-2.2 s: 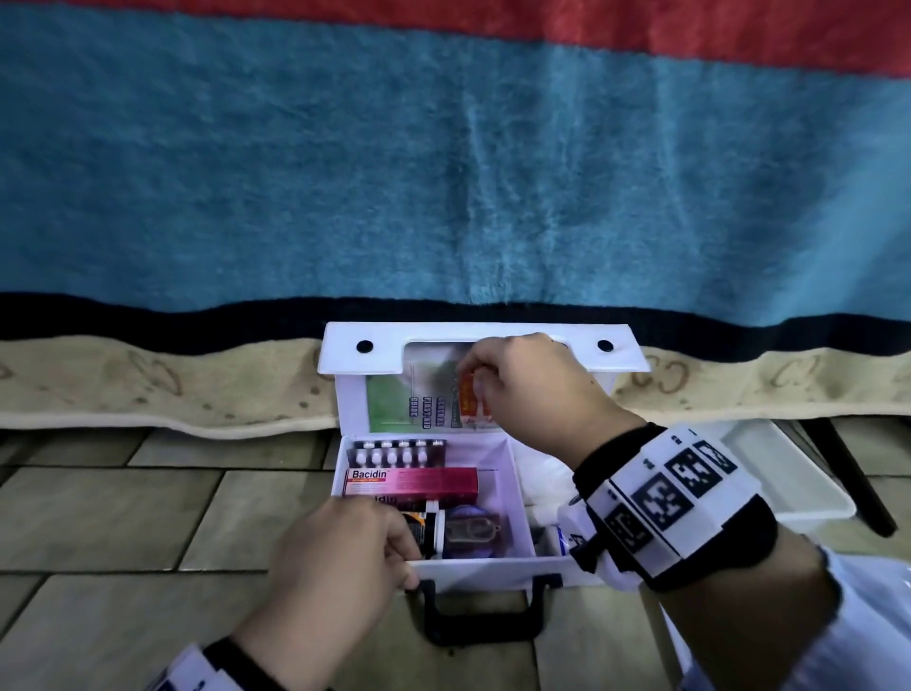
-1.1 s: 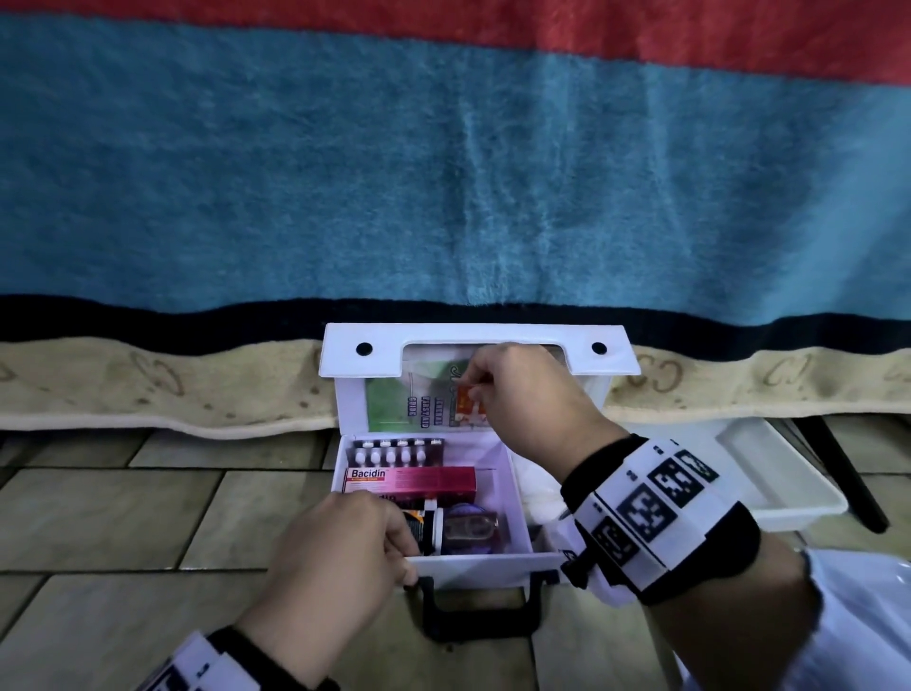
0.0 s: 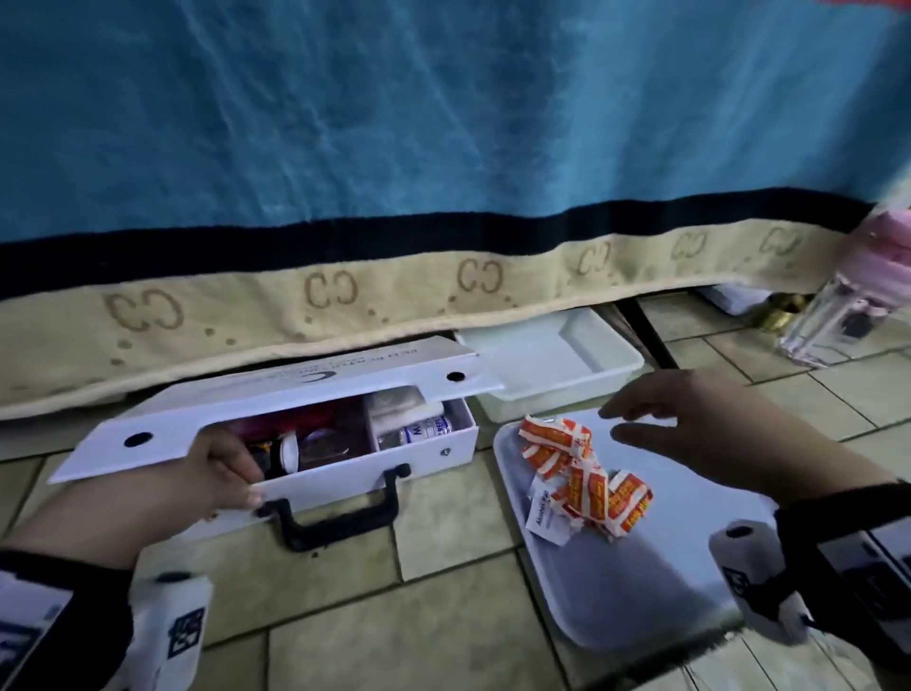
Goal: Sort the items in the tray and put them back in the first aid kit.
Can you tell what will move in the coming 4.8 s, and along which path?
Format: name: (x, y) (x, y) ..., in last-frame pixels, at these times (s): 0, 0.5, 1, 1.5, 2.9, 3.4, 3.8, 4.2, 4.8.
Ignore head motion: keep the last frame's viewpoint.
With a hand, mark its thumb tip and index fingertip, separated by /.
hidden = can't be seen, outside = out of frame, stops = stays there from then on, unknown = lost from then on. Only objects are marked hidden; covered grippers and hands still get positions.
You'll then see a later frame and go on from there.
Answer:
white first aid kit case: (292, 435) (310, 399) (309, 392) (311, 390) (319, 373) (318, 373) (318, 374) (315, 384) (303, 389)
orange wrapped plaster: (548, 435) (543, 431) (536, 444) (511, 377) (349, 296) (352, 312) stops
left hand: (260, 524)/(247, 501) (172, 273)/(158, 323) (166, 327)/(185, 306) (218, 417)/(215, 423) (261, 508)/(261, 499) (260, 509)/(261, 497) (259, 512)/(265, 495) (256, 507)/(270, 485) (258, 508)/(275, 484)
right hand: (608, 434)/(594, 420) (541, 425)/(550, 427) (526, 429)/(541, 429) (505, 365)/(512, 364) (353, 282)/(334, 277) (360, 286)/(338, 294) (353, 284)/(331, 290) (380, 281)/(353, 277) (576, 446)/(575, 434)

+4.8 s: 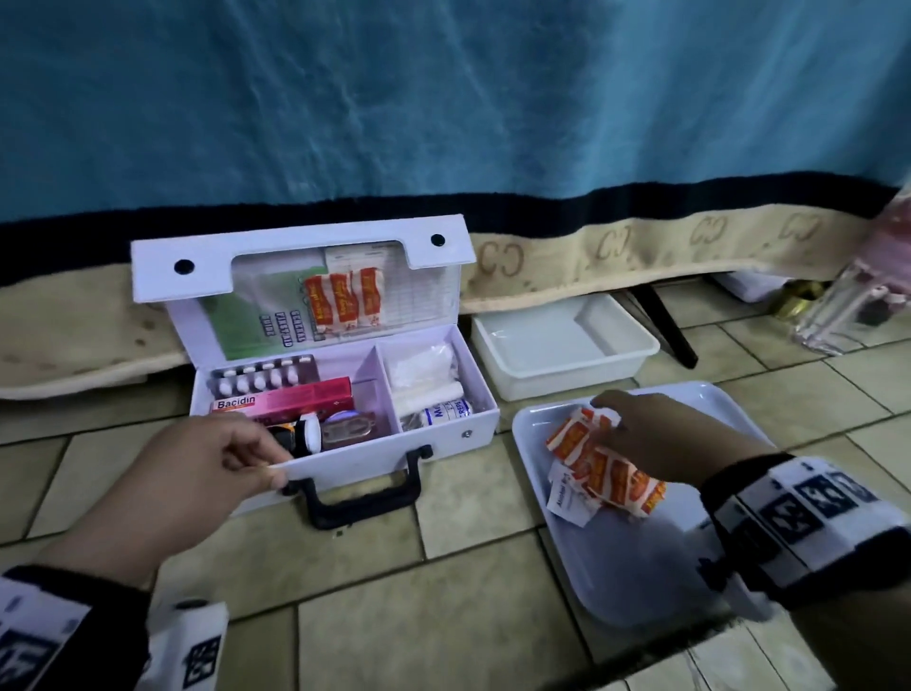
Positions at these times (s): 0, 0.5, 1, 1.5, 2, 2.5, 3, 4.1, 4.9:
white first aid kit case: (327, 370) (329, 366) (332, 366) (337, 365) (335, 355) (339, 353) (336, 349) (323, 369) (323, 370)
orange wrapped plaster: (572, 432) (574, 441) (599, 424) (438, 360) (410, 229) (385, 260) (398, 292) stops
left hand: (285, 486)/(302, 463) (285, 484)/(306, 459) (285, 488)/(304, 465) (286, 486)/(289, 482) (285, 483)/(289, 481) (285, 491)/(289, 480) (288, 487)/(298, 468) (280, 486)/(293, 473) (288, 493)/(274, 487)
right hand: (597, 430)/(594, 419) (587, 429)/(569, 421) (626, 422)/(595, 420) (452, 366)/(451, 365) (433, 214)/(420, 215) (388, 240)/(381, 232) (404, 253)/(376, 264) (620, 452)/(608, 425) (630, 451)/(623, 433)

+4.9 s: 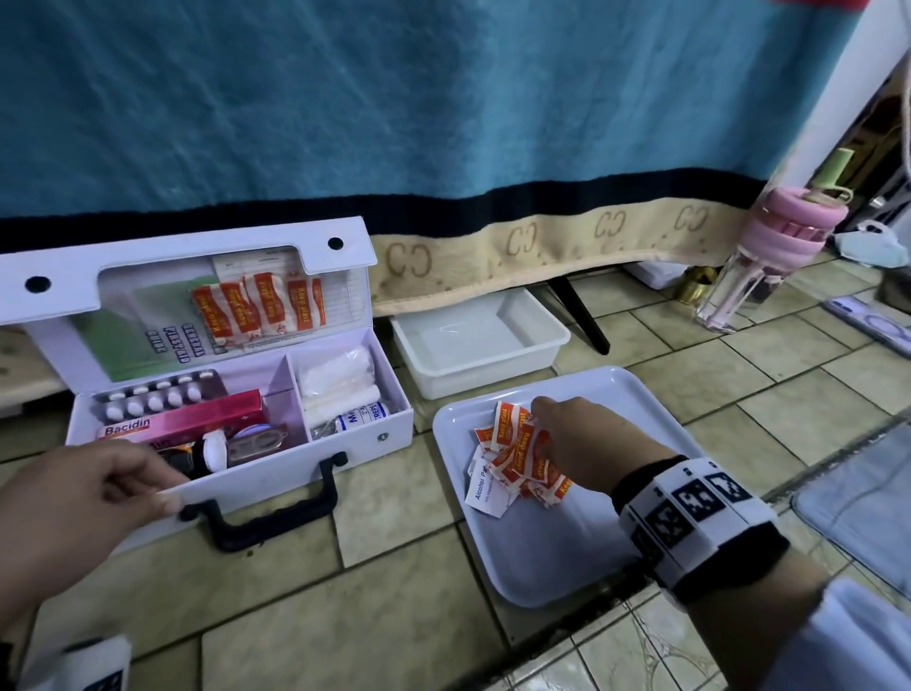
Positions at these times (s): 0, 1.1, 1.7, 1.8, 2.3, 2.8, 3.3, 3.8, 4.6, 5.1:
white first aid kit case: (221, 385) (236, 384) (232, 361) (232, 361) (233, 362) (233, 359) (232, 359) (232, 361) (228, 379) (226, 381)
orange wrapped plaster: (535, 449) (338, 376) (320, 250) (324, 257) (320, 264) (327, 292) stops
orange wrapped plaster: hidden hidden hidden hidden hidden hidden hidden hidden (487, 449) (512, 453)
left hand: (186, 519)/(170, 514) (179, 511)/(176, 509) (179, 507)/(177, 507) (178, 511)/(176, 510) (181, 517)/(193, 482) (182, 515)/(192, 483) (182, 515)/(193, 484) (181, 518)/(180, 504) (176, 511)/(191, 486) (177, 511)/(189, 504)
right hand: (541, 437)/(536, 421) (347, 369)/(355, 366) (328, 237)/(316, 229) (334, 237)/(321, 232) (335, 244)/(297, 248) (332, 251)/(307, 264) (314, 254)/(298, 261) (321, 257)/(309, 265) (393, 268)/(386, 273) (509, 470)/(517, 463)

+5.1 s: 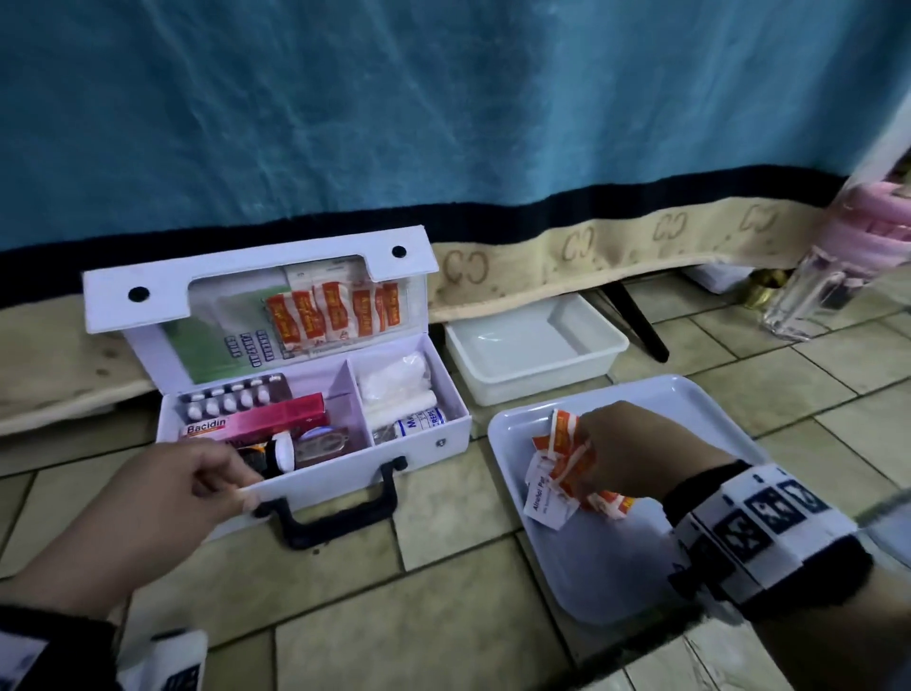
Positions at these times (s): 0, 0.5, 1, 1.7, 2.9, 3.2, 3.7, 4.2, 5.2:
orange wrapped plaster: (575, 464) (584, 459) (376, 342) (276, 252) (331, 309) stops
orange wrapped plaster: (621, 487) (621, 487) (621, 487) (621, 487) (621, 487) (621, 487) (616, 482) (623, 477) (359, 396)
left hand: (252, 508)/(265, 502) (256, 509)/(261, 506) (253, 505)/(259, 502) (257, 500)/(253, 503) (252, 506)/(255, 502) (253, 505)/(256, 506) (252, 511)/(273, 497) (227, 511)/(230, 516) (258, 505)/(258, 504)
right hand: (569, 481)/(577, 475) (582, 442)/(589, 446) (389, 327)/(387, 329) (299, 231)/(290, 233) (325, 271)/(315, 264) (567, 400)/(562, 376) (616, 486)/(618, 460) (622, 460)/(627, 453) (352, 396)/(368, 371)

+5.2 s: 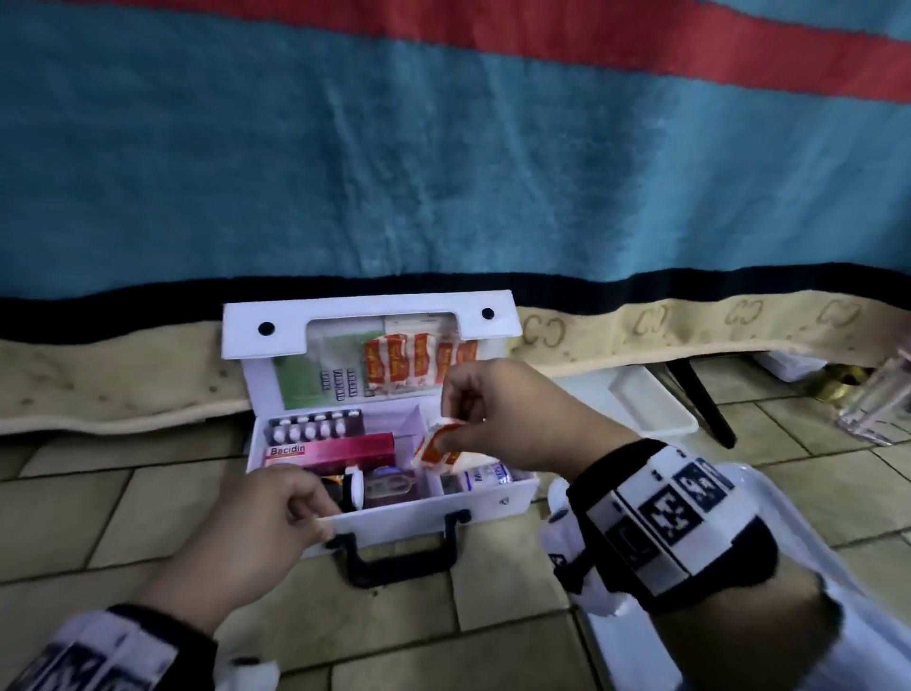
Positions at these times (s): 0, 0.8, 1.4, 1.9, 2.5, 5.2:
orange wrapped plaster: (440, 446) (276, 301) (281, 331) (278, 349) (271, 358) (299, 370)
right hand: (433, 445)/(454, 425) (285, 296)/(282, 297) (286, 323)/(284, 323) (293, 331)/(273, 330) (303, 353)/(273, 336) (698, 513)/(687, 525)

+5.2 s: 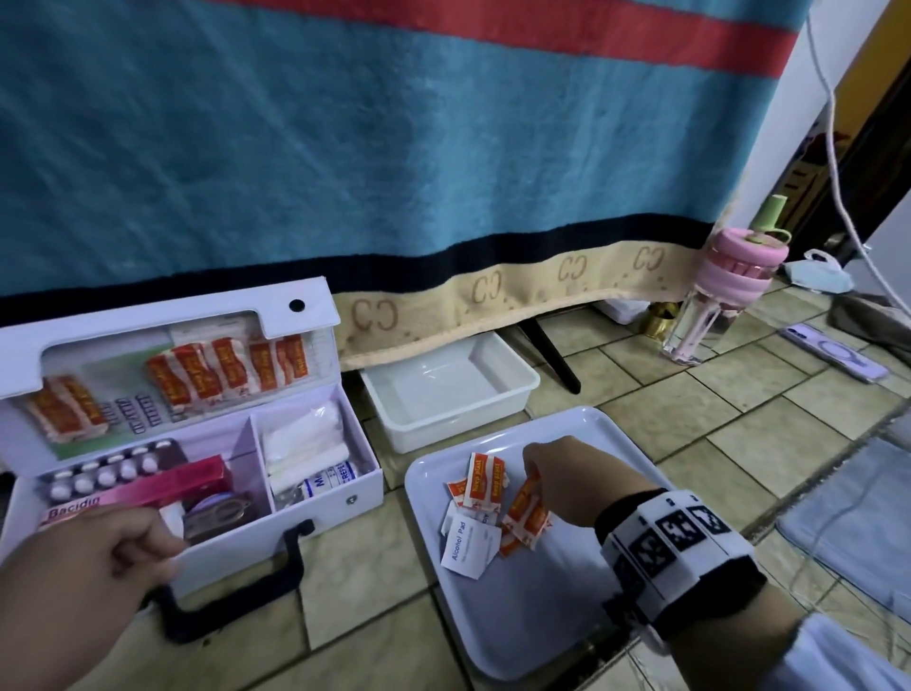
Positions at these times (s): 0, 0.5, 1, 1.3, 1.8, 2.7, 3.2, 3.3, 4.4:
white first aid kit case: hidden (191, 459) (179, 453) (168, 448) (178, 436) stops
orange wrapped plaster: (527, 511) (445, 462) (116, 331) (95, 325) (99, 355) (87, 372) (100, 364) (101, 372) (96, 387)
right hand: (542, 465)/(537, 478) (450, 443)/(457, 443) (122, 334)/(115, 332) (114, 316)/(111, 320) (128, 358)/(112, 353) (93, 365)/(78, 363) (102, 390)/(108, 377) (131, 389)/(116, 382) (121, 367)/(83, 356)

